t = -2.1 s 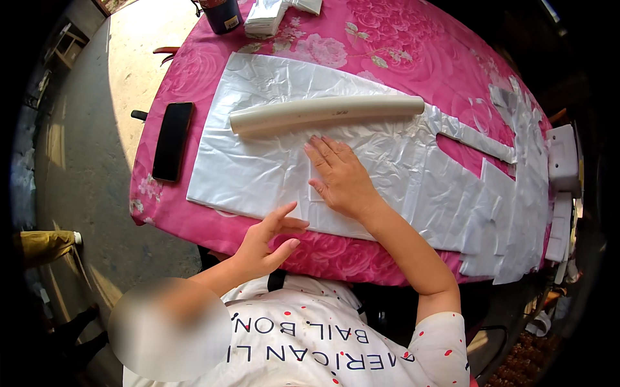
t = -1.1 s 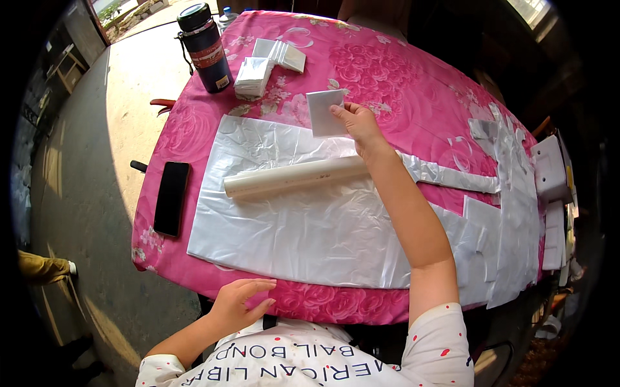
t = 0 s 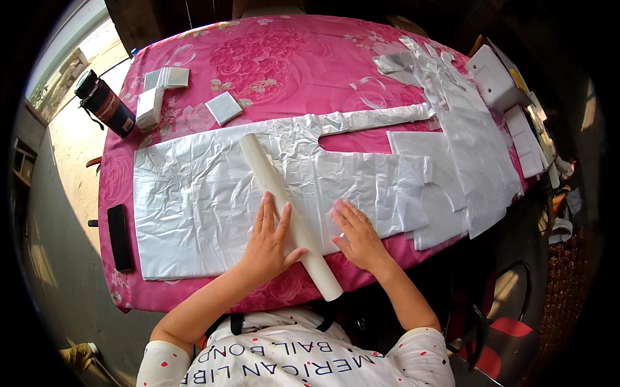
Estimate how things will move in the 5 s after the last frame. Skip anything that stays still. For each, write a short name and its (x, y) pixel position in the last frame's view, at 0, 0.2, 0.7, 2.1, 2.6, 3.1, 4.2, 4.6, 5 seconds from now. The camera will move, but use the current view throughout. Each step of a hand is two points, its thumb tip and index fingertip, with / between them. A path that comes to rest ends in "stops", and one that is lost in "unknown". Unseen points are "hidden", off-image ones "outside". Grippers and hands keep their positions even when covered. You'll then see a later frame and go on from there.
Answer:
white plastic pipe: (291, 215) (301, 213) (304, 211) (308, 208) (308, 208) (308, 208) (320, 208) (321, 209) (315, 208)
thin translucent plastic bag: (271, 198) (271, 198) (291, 196) (293, 202) (272, 204) (275, 200) (243, 199) stops
left hand: (303, 251)/(288, 202) (316, 245)/(295, 194) (321, 240)/(301, 190) (246, 226)/(252, 229) (247, 231)/(253, 235) (232, 233)/(239, 237) (149, 217)/(143, 203) (307, 225)/(306, 197) (308, 230)/(301, 201)
right hand: (334, 238)/(336, 210) (387, 199)/(391, 176) (379, 197)/(388, 172) (325, 262)/(331, 240) (285, 232)/(283, 221) (464, 168)/(464, 164) (331, 284)/(342, 277) (331, 286)/(342, 280) (314, 222)/(335, 226)

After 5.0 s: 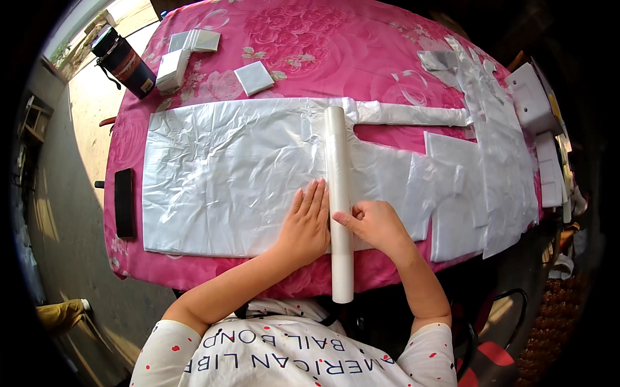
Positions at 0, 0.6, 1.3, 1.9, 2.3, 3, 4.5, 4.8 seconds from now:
white plastic pipe: (340, 201) (338, 194) (338, 194) (333, 198) (338, 202) (224, 204) (173, 198) (177, 200)
thin translucent plastic bag: (262, 176) (265, 174) (236, 165) (229, 175) (246, 167) (183, 192) (163, 178) (167, 178)
left hand: (326, 222)/(325, 190) (329, 222)/(326, 191) (338, 217)/(330, 188) (297, 134)/(302, 120) (302, 101)/(312, 118) (159, 232)/(163, 217) (203, 285)/(202, 272) (200, 290)/(207, 277)
right hand: (335, 215)/(354, 221) (430, 95)/(425, 86) (161, 139)/(163, 120) (297, 204)/(299, 169) (342, 224)/(337, 190) (229, 224)/(216, 195) (147, 194)/(158, 179) (154, 204)/(165, 189)

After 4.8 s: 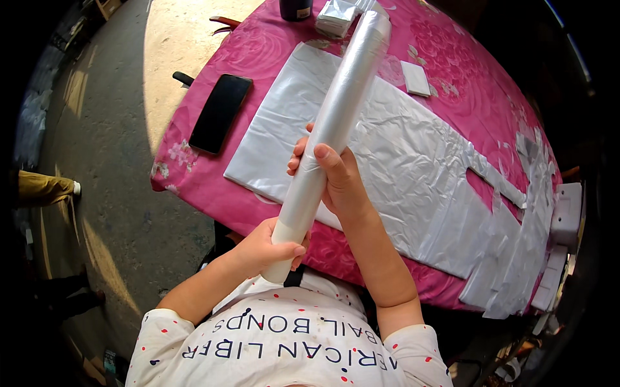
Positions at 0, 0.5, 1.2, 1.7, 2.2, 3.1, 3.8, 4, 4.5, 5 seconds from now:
white plastic pipe: (323, 147) (339, 168) (301, 214) (297, 218) (296, 229) (370, 175) (376, 193) (458, 187) (378, 193) (404, 132)
thin translucent plastic bag: (334, 121) (352, 152) (324, 193) (318, 198) (360, 181) (381, 161) (382, 162) (376, 172) (370, 172) (363, 202)
left hand: (305, 252)/(307, 239) (316, 264)/(315, 207) (269, 250)/(273, 255) (265, 257)/(268, 259) (255, 271)/(260, 262) (351, 233)/(378, 204) (346, 272)/(368, 229) (344, 273)/(369, 231) (347, 281)/(363, 243) (327, 269)/(346, 258)
right hand: (324, 141)/(310, 127) (335, 162)/(330, 158) (398, 137)/(396, 133) (368, 150)/(367, 159) (420, 136)/(417, 141) (415, 118)/(413, 122) (387, 214)/(392, 184) (449, 210)/(463, 187) (396, 208)/(391, 183) (390, 197)/(379, 176)

